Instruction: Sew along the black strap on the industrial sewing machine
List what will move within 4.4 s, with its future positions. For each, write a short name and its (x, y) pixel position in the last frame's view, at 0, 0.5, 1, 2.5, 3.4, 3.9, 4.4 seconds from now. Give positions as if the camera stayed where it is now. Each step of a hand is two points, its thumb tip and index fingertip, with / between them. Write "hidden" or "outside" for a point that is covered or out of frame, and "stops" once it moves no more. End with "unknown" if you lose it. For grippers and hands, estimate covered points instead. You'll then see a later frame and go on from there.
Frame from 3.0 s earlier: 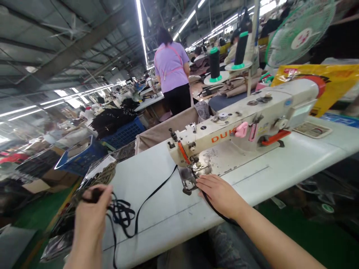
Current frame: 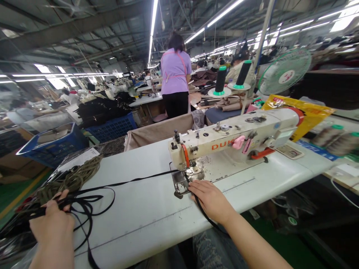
long black strap: (81, 205) (69, 212) (108, 190) (106, 193) (113, 191) (117, 190) (116, 190)

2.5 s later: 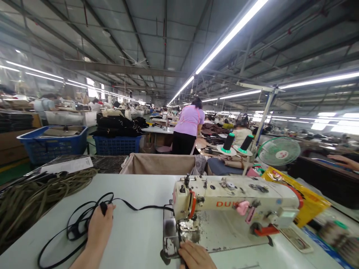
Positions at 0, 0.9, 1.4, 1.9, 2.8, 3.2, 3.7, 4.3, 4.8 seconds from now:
long black strap: (85, 220) (97, 220) (105, 220) (101, 220) (96, 220) (93, 218) (92, 217) (95, 217) (92, 219)
left hand: (111, 203)/(113, 207) (254, 248)/(244, 208) (247, 202)/(233, 180) outside (168, 213)/(176, 210) (157, 206)/(158, 205) (147, 199)/(147, 200) (135, 192)/(135, 194) (123, 189)/(125, 190)

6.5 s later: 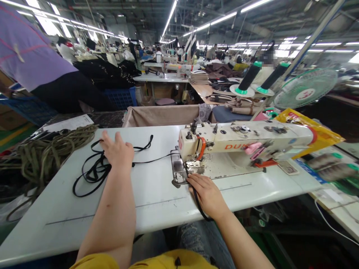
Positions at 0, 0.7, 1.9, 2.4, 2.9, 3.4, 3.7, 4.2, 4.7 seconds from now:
long black strap: (100, 169) (108, 162) (100, 167) (105, 164) (108, 161) (105, 163) (102, 166) (102, 165) (107, 160)
left hand: (127, 143)/(120, 133) (158, 150)/(158, 151) (115, 143)/(115, 144) (104, 145)/(100, 141) (163, 153)/(163, 144) (138, 142)/(137, 144) (124, 141)/(124, 142) (109, 143)/(109, 143) (159, 150)/(159, 141)

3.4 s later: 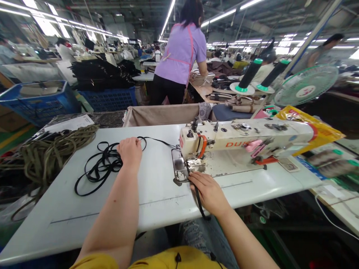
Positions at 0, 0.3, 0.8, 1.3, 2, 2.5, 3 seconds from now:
left hand: (139, 141)/(138, 143) (125, 140)/(125, 142) (110, 142)/(111, 142) (160, 149)/(160, 140) (144, 143)/(144, 144) (132, 141)/(132, 143) (123, 141)/(123, 141)
right hand: (192, 185)/(186, 177) (191, 185)/(186, 177) (192, 185)/(187, 178) (192, 185)/(186, 177) (191, 185)/(186, 177) (190, 183)/(186, 174) (186, 179)/(184, 170)

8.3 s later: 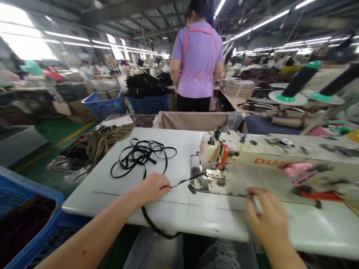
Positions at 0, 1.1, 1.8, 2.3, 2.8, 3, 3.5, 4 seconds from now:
left hand: (169, 188)/(168, 191) (195, 190)/(205, 184) (194, 184)/(204, 178) (195, 183)/(205, 178) (196, 184)/(205, 178) (195, 184)/(205, 178) (195, 185)/(205, 181) (200, 205)/(199, 209)
right hand: (229, 196)/(228, 190) (203, 199)/(196, 188) (207, 194)/(201, 184) (204, 193)/(201, 183) (203, 193)/(201, 181) (203, 193)/(201, 182) (205, 193)/(201, 183) (206, 194)/(201, 187)

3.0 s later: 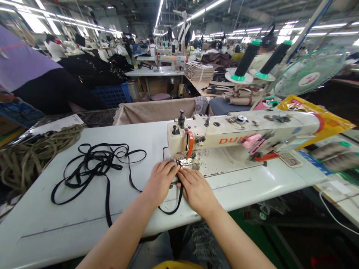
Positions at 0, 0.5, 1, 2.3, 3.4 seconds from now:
left hand: (171, 175)/(179, 166) (171, 176)/(180, 170) (177, 196)/(177, 199) (187, 238)/(179, 249) (203, 266)/(183, 262)

